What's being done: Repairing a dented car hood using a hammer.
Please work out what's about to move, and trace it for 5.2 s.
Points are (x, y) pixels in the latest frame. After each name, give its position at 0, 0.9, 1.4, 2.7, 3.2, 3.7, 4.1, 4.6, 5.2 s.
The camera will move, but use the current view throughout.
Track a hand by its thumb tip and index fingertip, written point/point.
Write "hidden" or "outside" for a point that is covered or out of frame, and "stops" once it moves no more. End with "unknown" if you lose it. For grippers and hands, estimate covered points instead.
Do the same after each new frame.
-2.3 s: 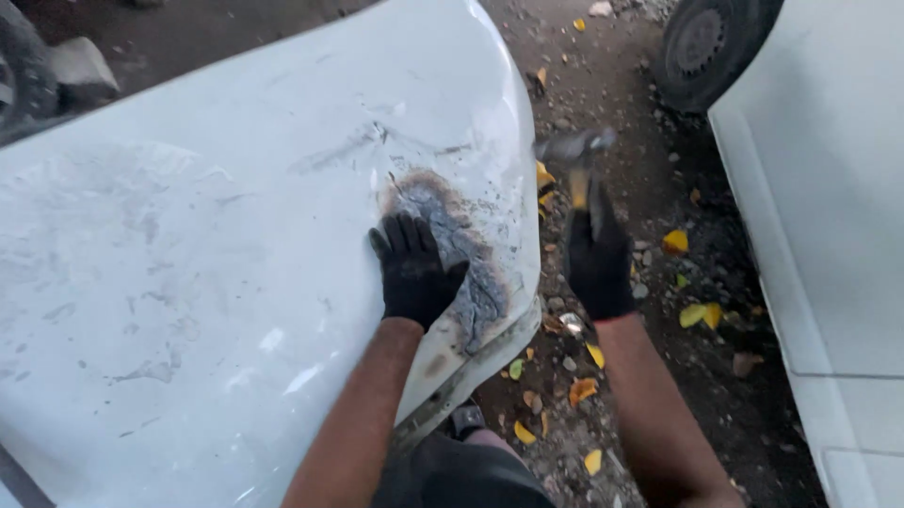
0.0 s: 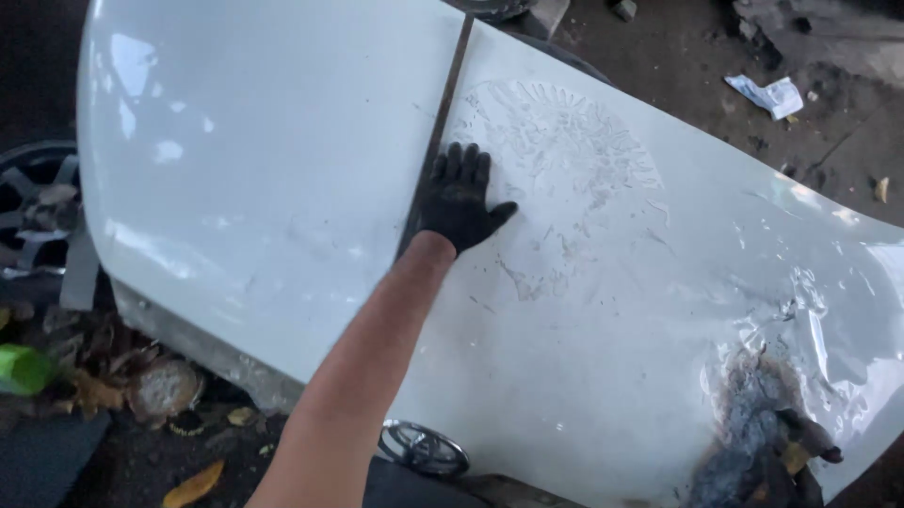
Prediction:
ball-peen hammer with yellow and black handle: hidden (803, 466) (821, 435) (689, 234) (746, 260) (748, 270) (745, 254) (750, 279) (773, 287)
left hand: (510, 208)/(482, 155) (664, 229)/(649, 172) (718, 279)/(712, 222) (621, 260)/(607, 199) (624, 256)/(609, 194) (621, 260)/(605, 197) (622, 257)/(599, 198) (669, 284)/(650, 227) (726, 290)/(723, 228)

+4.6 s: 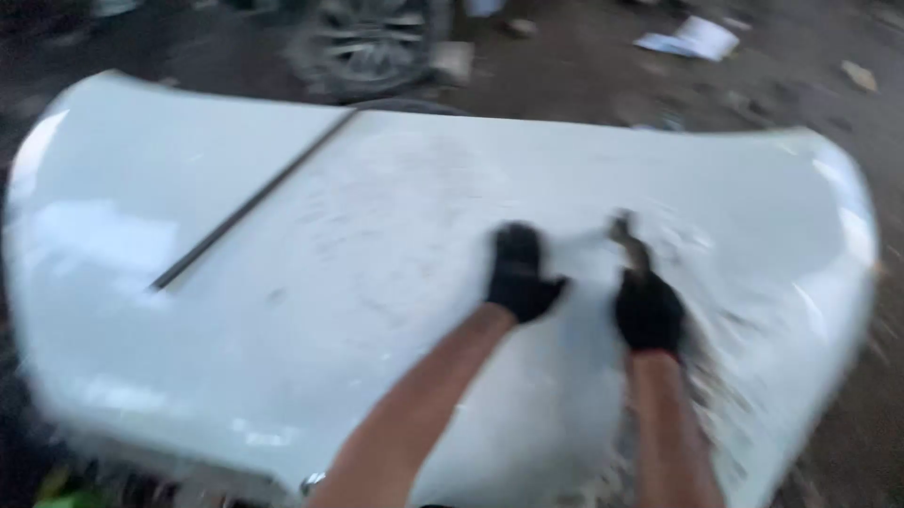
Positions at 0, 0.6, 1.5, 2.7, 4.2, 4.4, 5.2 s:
ball-peen hammer with yellow and black handle: (636, 258) (648, 263) (659, 217) (649, 239) (628, 230) (644, 211) (645, 233)
left hand: (564, 282)/(533, 231) (614, 275)/(594, 216) (601, 259)/(578, 204) (603, 265)/(583, 208) (568, 255)/(565, 218) (573, 257)/(569, 222) (575, 186)/(573, 150)
right hand: (626, 272)/(633, 250) (635, 279)/(649, 251) (655, 239)/(662, 243) (637, 268)/(650, 278) (623, 254)/(626, 271) (622, 243)/(630, 251) (638, 254)/(663, 221)

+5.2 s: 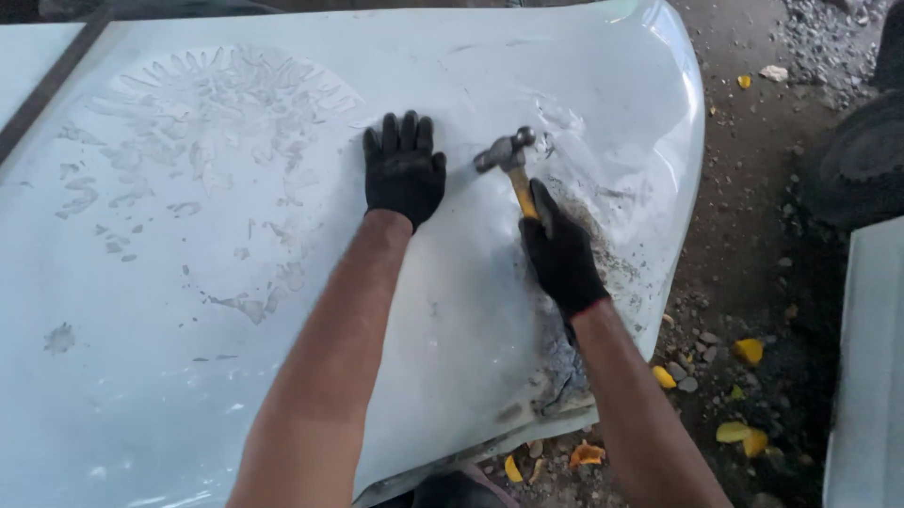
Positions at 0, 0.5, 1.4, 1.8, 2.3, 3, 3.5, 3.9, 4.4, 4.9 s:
ball-peen hammer with yellow and black handle: (525, 198) (502, 166) (534, 169) (530, 167) (622, 197) (558, 220) (528, 161) (510, 137) (501, 145) (491, 127)
left hand: (439, 160)/(425, 119) (426, 123)/(408, 84) (455, 134)/(424, 93) (465, 137)/(445, 96) (459, 135)/(438, 96) (460, 147)/(441, 108) (459, 163)/(441, 122) (459, 165)/(442, 124) (459, 170)/(438, 128) (453, 181)/(432, 140)
right hand: (525, 221)/(539, 181) (507, 205)/(512, 163) (535, 194)/(543, 156) (543, 198)/(550, 176) (590, 213)/(612, 171) (561, 249)/(568, 213) (536, 186)/(541, 150) (521, 162)/(521, 125) (505, 167)/(516, 127) (492, 150)/(497, 115)

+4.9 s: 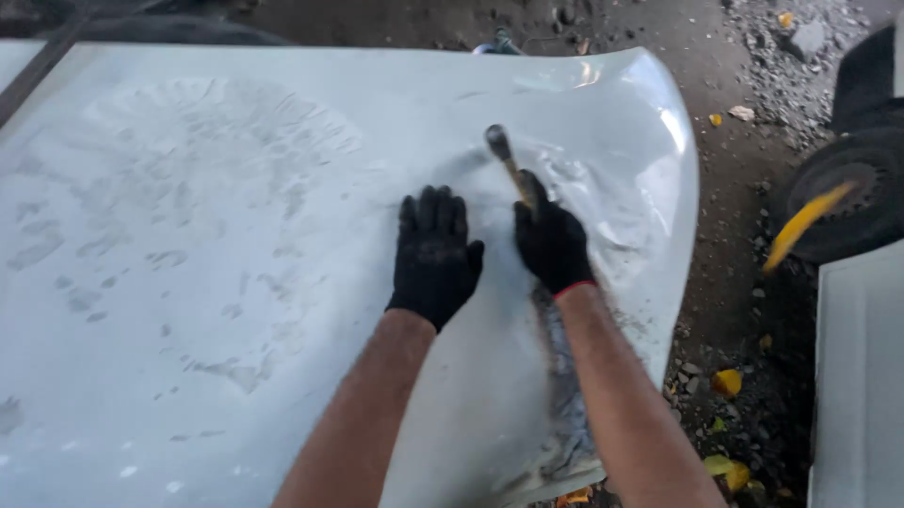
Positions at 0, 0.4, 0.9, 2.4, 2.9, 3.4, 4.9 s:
ball-peen hammer with yellow and black handle: (520, 183) (545, 156) (532, 141) (561, 306) (582, 393) (623, 440) (685, 223)
right hand: (519, 208)/(528, 171) (539, 176)/(547, 141) (528, 160)/(525, 145) (547, 315)/(544, 318) (588, 400)/(572, 383) (620, 456)/(608, 445) (688, 242)/(680, 192)

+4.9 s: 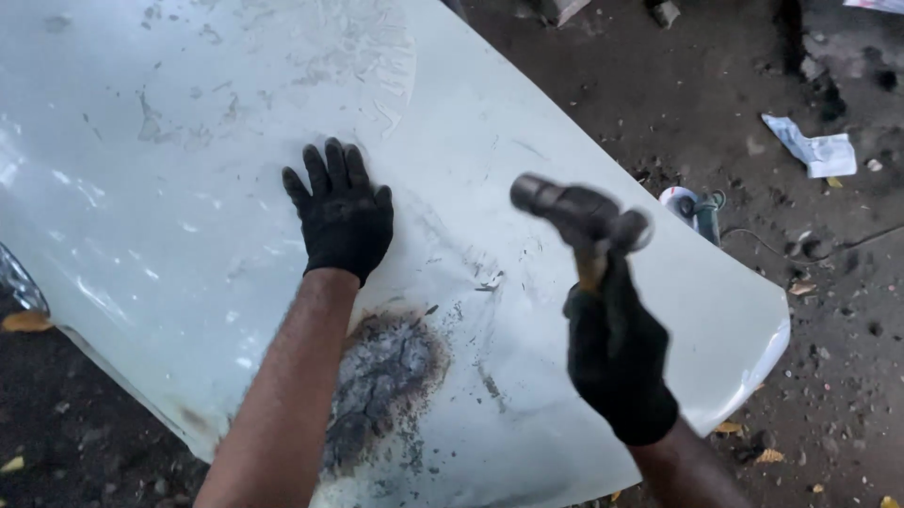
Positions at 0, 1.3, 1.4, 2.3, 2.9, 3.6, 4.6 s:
ball-peen hammer with yellow and black handle: (590, 271) (482, 230) (517, 233) (629, 229) (741, 198) (566, 256) (582, 232)
left hand: (384, 192)/(348, 148) (380, 193)/(323, 157) (384, 195)/(324, 157) (493, 218)/(439, 184) (459, 255)/(414, 239) (467, 260)/(425, 240) (519, 316)/(452, 311)
right hand: (579, 295)/(609, 234) (496, 261)/(492, 215) (528, 264)/(528, 219) (636, 247)/(633, 206) (726, 240)/(712, 190) (612, 266)/(601, 245) (592, 248)/(579, 222)

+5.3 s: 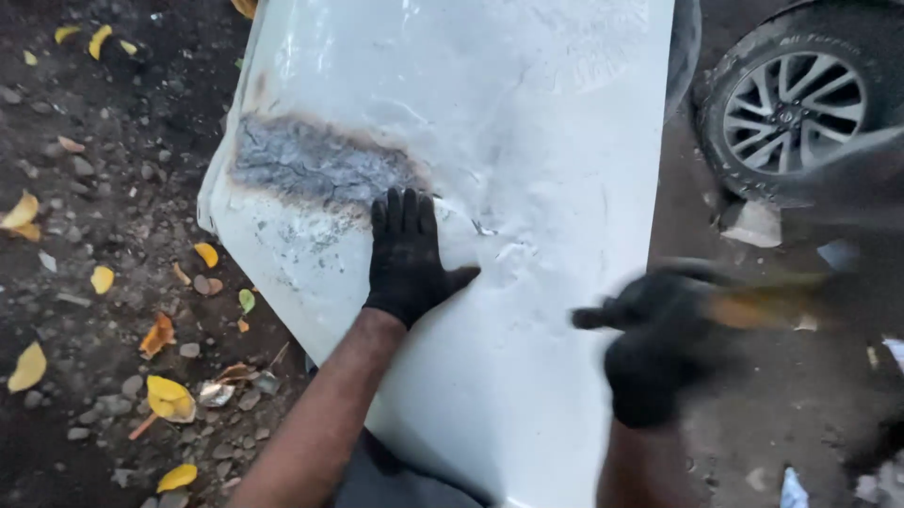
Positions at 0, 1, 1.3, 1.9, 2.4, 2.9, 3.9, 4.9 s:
ball-peen hammer with yellow and black handle: (756, 303) (650, 230) (545, 223) (623, 318) (657, 331) (643, 325) (661, 262) (704, 246)
left hand: (476, 269)/(427, 192) (464, 266)/(416, 187) (469, 263)/(421, 191) (566, 307)/(547, 246) (618, 442)/(607, 391) (633, 385)/(600, 334) (627, 264)/(585, 246) (655, 391)/(615, 405)
right hand: (594, 275)/(591, 276) (572, 244)/(570, 240) (542, 256)/(557, 260) (603, 334)/(609, 342) (646, 339)/(638, 342) (635, 341)/(626, 334) (672, 285)/(667, 256) (733, 260)/(704, 247)

